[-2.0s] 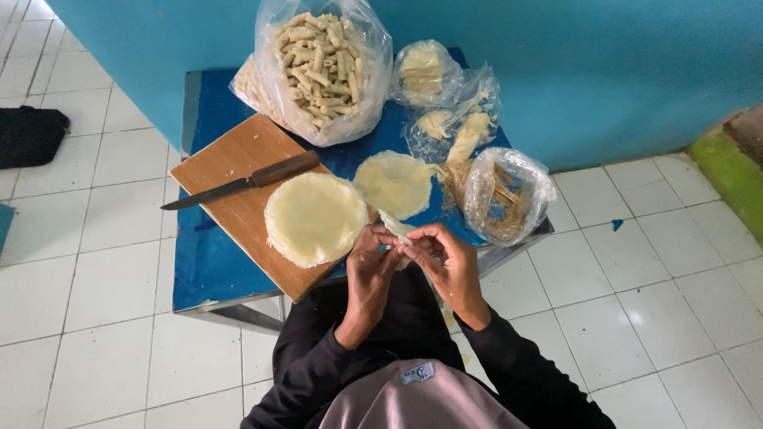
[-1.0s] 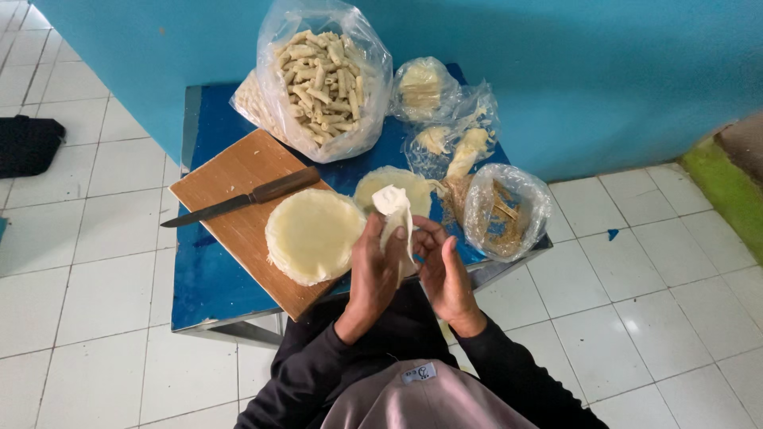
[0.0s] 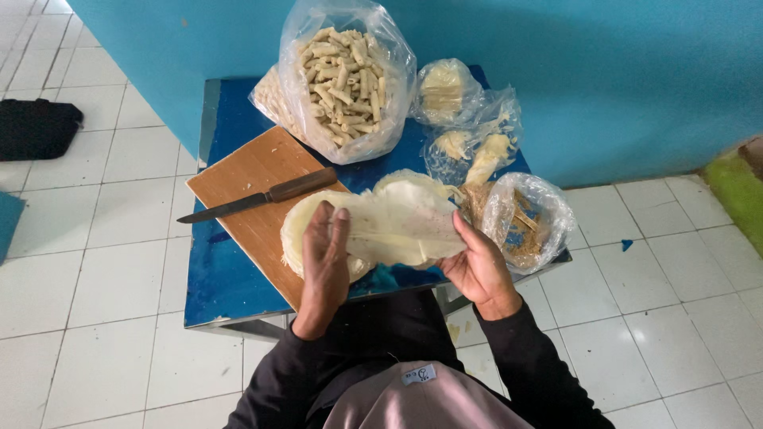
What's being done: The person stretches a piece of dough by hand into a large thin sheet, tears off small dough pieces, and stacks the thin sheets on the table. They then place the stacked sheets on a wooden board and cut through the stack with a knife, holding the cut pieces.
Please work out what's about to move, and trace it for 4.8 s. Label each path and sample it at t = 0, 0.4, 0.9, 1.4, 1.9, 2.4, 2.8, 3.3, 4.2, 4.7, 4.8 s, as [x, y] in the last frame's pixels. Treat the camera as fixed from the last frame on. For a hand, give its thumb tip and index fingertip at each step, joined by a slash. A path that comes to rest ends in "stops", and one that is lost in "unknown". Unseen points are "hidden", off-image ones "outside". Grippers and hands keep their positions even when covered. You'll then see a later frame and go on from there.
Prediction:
thin dough sheet: [384, 226] [284, 231] [142, 257] [186, 237] [295, 219] [334, 231] [334, 233] [332, 232] hidden hidden hidden
thin dough sheet: [429, 226] [435, 233] [334, 236] [328, 237] [343, 250] hidden hidden hidden hidden hidden hidden
thin dough sheet: [408, 181] [408, 181] [408, 181] [408, 181] [408, 181] [408, 181] [408, 181] [408, 181] [413, 201] [415, 220] [416, 227]
left hand: [345, 211]/[353, 218] [225, 222]/[243, 203] [96, 260]/[101, 238] [157, 241]/[149, 210] [262, 215]/[272, 188] [306, 224]/[293, 216] [304, 235]/[293, 220] [371, 248]/[350, 200] [387, 194]/[370, 163] [401, 204]/[403, 209] [401, 209]/[404, 212]
right hand: [460, 217]/[432, 212] [480, 219]/[455, 207] [338, 266]/[317, 238] [332, 245]/[306, 221] [352, 204]/[310, 184] [354, 208]/[361, 199] [352, 208]/[355, 192] [349, 199]/[353, 194] [420, 169]/[419, 160] [412, 215]/[419, 205] [419, 211]/[420, 207]

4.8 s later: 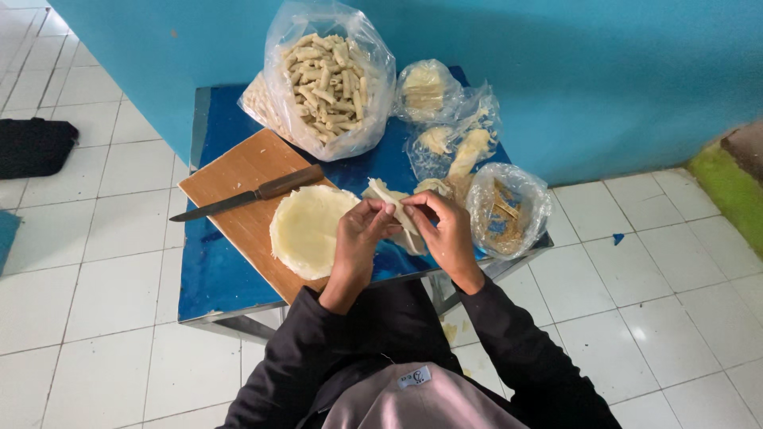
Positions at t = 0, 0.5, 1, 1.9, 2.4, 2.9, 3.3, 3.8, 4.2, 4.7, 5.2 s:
thin dough sheet: [396, 212] [392, 219] [399, 221] [405, 219] [415, 232] [420, 201] [416, 205] [334, 187] [243, 172] [182, 183] [207, 186]
thin dough sheet: hidden hidden hidden hidden hidden hidden hidden [423, 213] [425, 167] [326, 228] [326, 231]
left hand: [389, 205]/[392, 209] [386, 207]/[387, 214] [391, 212]/[394, 217] [415, 242]/[401, 242] [402, 222]/[394, 212] [390, 185]/[384, 182] [400, 185]/[397, 182] [282, 156]/[294, 157] [204, 157]/[224, 143] [140, 182]/[159, 152] [163, 180]/[184, 155]
right hand: [406, 206]/[407, 202] [411, 203]/[408, 202] [414, 209]/[411, 214] [414, 242]/[416, 211] [444, 218]/[432, 230] [472, 199]/[452, 192] [437, 189]/[421, 189] [458, 194]/[440, 186] [452, 152]/[436, 149] [332, 257]/[313, 236] [328, 268]/[313, 239]

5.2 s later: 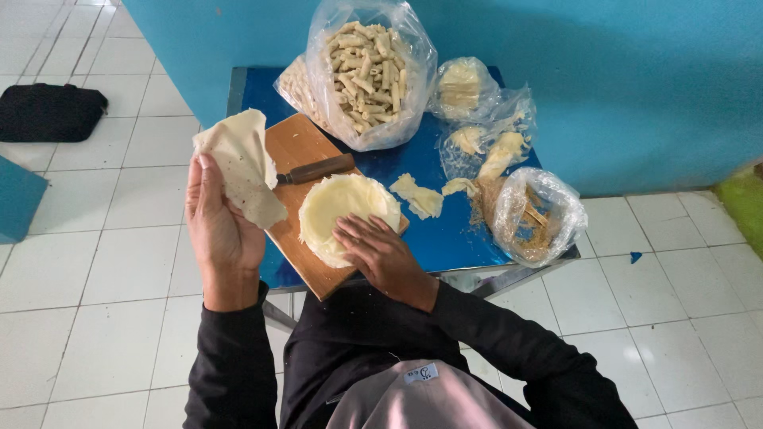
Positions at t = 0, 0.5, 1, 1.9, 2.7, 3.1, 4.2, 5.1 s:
thin dough sheet: [242, 164] [360, 203] [349, 219] [348, 221] [350, 222] [344, 221] [344, 221] hidden
left hand: [200, 155]/[221, 132] [324, 181]/[343, 164] [313, 223]/[306, 191] [311, 210]/[297, 194] [304, 212]/[303, 211] [309, 213]/[309, 195] [388, 245]/[391, 201] [373, 172]/[376, 174]
right hand: [347, 258]/[335, 227] [377, 189]/[368, 178] [372, 196]/[373, 182] [370, 195]/[367, 182] [333, 195]/[332, 186] [348, 222]/[347, 211] [411, 199]/[417, 186] [451, 182]/[447, 179]

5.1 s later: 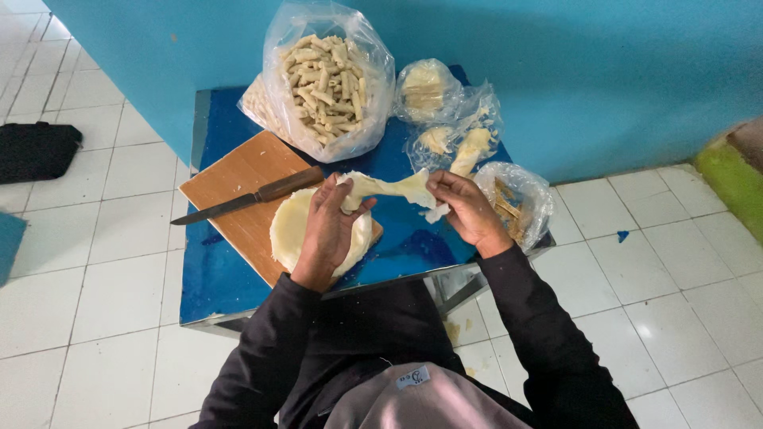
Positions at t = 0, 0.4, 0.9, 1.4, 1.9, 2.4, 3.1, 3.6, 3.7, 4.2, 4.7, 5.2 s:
knife with wooden handle: [252, 198] [252, 198] [252, 198] [252, 198] [252, 198] [252, 198] [252, 198] [251, 200] [248, 196] [348, 232] [351, 237] [346, 238]
torn dough piece: [391, 188] [383, 188] [368, 203] [370, 205] [325, 227] [328, 229] [326, 231] hidden hidden hidden hidden hidden
left hand: [347, 181]/[349, 183] [359, 179]/[369, 184] [340, 190]/[345, 188] [334, 189]/[340, 173] [298, 197]/[294, 193] [316, 198]/[302, 186] [351, 285]/[345, 249] [380, 261]/[352, 212] [380, 262]/[353, 211] [290, 259]/[268, 230] [330, 268]/[329, 214] [330, 277]/[333, 220]
right hand: [425, 183]/[421, 181] [414, 188]/[416, 165] [398, 199]/[397, 207] [390, 176]/[393, 181] [334, 208]/[343, 201] [350, 214]/[359, 206] [333, 191]/[337, 188] [283, 204]/[259, 189] [274, 198]/[249, 182] [381, 248]/[385, 234] [374, 254]/[384, 238] [365, 257]/[383, 240]

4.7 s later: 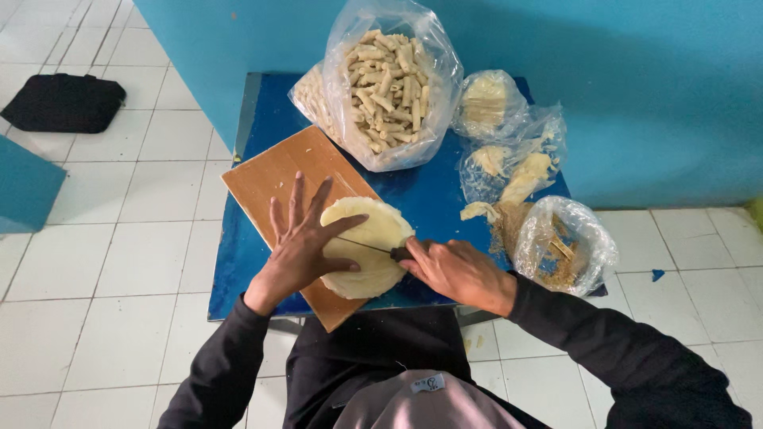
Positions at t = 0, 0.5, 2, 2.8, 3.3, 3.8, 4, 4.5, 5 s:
knife with wooden handle: [387, 251] [382, 252] [395, 254] [390, 254] [408, 263] [410, 261] [416, 265] [414, 264] [402, 261]
left hand: [356, 273]/[363, 219] [355, 282]/[366, 225] [362, 277]/[371, 218] [362, 283]/[372, 224] [358, 284]/[372, 222] [383, 292]/[400, 231] [383, 297]/[400, 235] [373, 292]/[389, 231] [372, 293]/[391, 231]
right hand: [404, 267]/[417, 252] [395, 268]/[415, 253] [410, 271]/[432, 254] [408, 271]/[421, 250] [428, 284]/[441, 262] [429, 283]/[446, 263] [435, 286]/[452, 267] [426, 282]/[438, 257] [419, 283]/[428, 259]

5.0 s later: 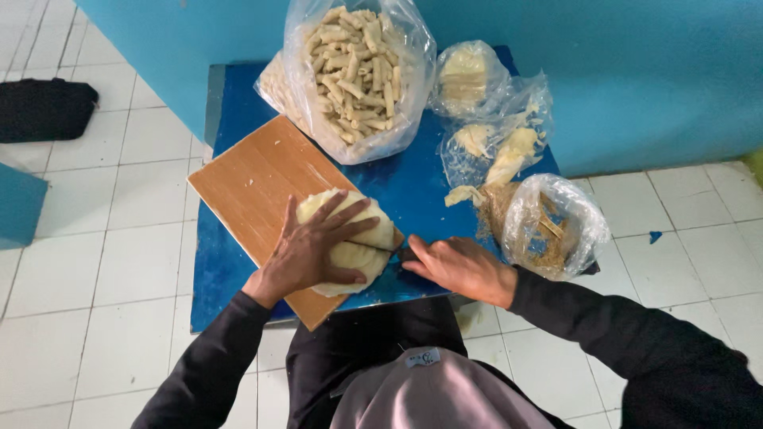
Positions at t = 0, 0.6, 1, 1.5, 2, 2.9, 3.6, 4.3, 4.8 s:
knife with wooden handle: [391, 250] [394, 251] [393, 249] [467, 261] [418, 199] [453, 244] stops
stack of round dough sheets: [345, 242] [345, 242] [345, 242] [345, 242] [345, 242] [359, 250] [357, 263] [351, 265] [349, 261]
left hand: [364, 285]/[378, 221] [363, 285]/[377, 222] [362, 280]/[376, 219] [366, 256]/[362, 180] [341, 233]/[303, 207] [343, 241]/[345, 214] [329, 245]/[328, 224] [335, 233]/[335, 223] [330, 229]/[331, 220]
right hand: [411, 271]/[418, 245] [412, 272]/[422, 250] [410, 267]/[424, 250] [492, 283]/[500, 263] [419, 211]/[421, 185] [345, 229]/[327, 210] [351, 223]/[339, 198] [335, 233]/[331, 202] [335, 226]/[340, 198]

